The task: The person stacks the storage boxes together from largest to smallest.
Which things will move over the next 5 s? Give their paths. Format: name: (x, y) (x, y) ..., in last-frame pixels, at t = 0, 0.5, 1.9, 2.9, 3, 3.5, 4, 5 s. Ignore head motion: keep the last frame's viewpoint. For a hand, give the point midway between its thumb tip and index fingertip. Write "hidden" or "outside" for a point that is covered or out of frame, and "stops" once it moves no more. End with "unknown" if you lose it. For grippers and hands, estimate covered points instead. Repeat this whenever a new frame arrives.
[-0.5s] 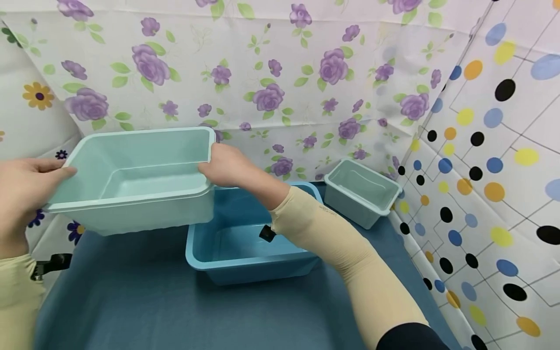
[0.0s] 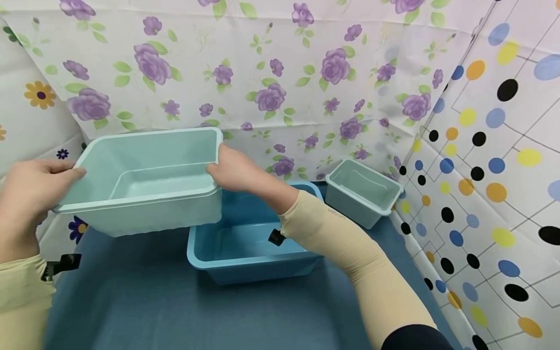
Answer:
medium mint-green storage box: (145, 181) (157, 182) (187, 186) (208, 186) (210, 186) (220, 185) (233, 187) (245, 194)
left hand: (79, 167) (92, 170) (121, 173) (144, 170) (148, 170) (160, 170) (171, 170) (185, 180)
right hand: (211, 156) (222, 152) (248, 157) (270, 158) (272, 158) (282, 161) (292, 163) (303, 171)

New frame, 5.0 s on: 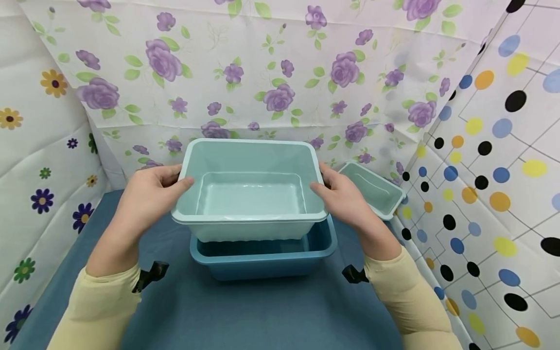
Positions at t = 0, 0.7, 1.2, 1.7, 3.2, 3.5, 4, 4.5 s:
medium mint-green storage box: (250, 190) (253, 197) (255, 203) (257, 209) (260, 215) stops
left hand: (193, 172) (196, 180) (200, 189) (202, 196) (207, 205) stops
right hand: (309, 170) (312, 179) (310, 186) (311, 192) (311, 199) (311, 201) (311, 202) (309, 212)

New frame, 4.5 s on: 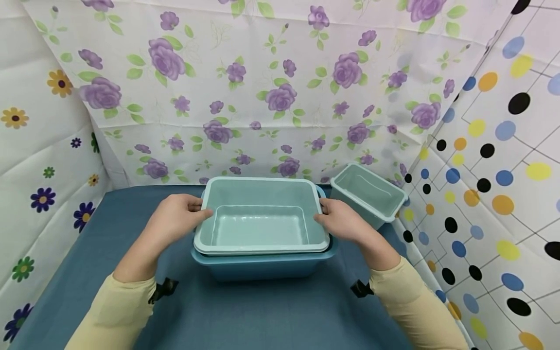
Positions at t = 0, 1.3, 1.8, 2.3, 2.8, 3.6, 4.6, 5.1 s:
left hand: (208, 207) (203, 216) (209, 217) (209, 217) (207, 218) (207, 219) (208, 214) (208, 211)

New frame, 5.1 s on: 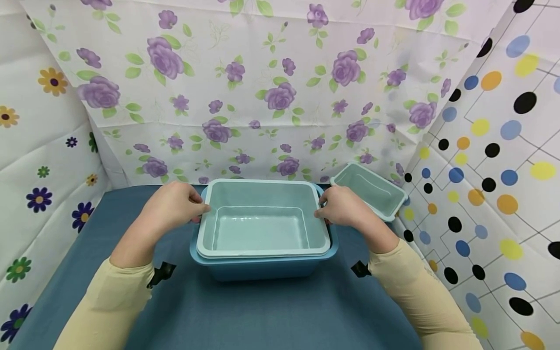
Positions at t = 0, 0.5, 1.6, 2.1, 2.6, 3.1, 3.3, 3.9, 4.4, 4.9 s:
left hand: (207, 210) (208, 213) (208, 213) (207, 213) (208, 213) (209, 212) (209, 208) (221, 195) (236, 183) (248, 175)
right hand: (313, 214) (314, 211) (313, 209) (313, 208) (312, 209) (312, 207) (313, 206) (317, 203) (322, 203) (328, 200)

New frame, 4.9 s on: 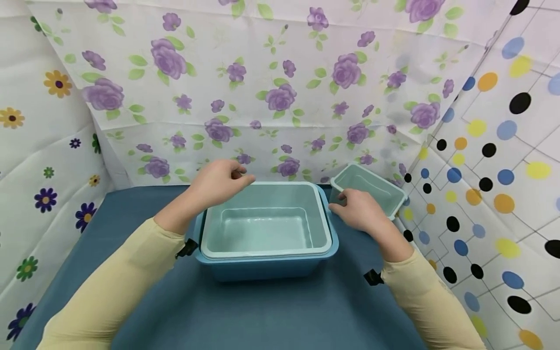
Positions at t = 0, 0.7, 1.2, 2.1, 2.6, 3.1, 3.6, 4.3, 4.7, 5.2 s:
left hand: (250, 176) (270, 168) (278, 165) (288, 170) (286, 173) (293, 175) (295, 173) (305, 172) (307, 176) (311, 178)
right hand: (329, 200) (343, 202) (355, 202) (370, 202) (375, 202) (380, 203) (380, 205) (377, 206) (376, 207) (379, 213)

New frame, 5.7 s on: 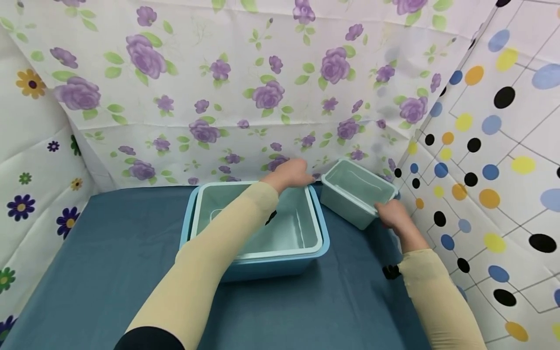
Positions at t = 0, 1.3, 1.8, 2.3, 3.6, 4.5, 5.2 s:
small pale green storage box: (358, 193) (357, 193) (356, 193) (355, 194) (352, 196) (347, 199) (347, 200)
left hand: (306, 179) (312, 181) (313, 182) (318, 185) (321, 180) (313, 182) (311, 181)

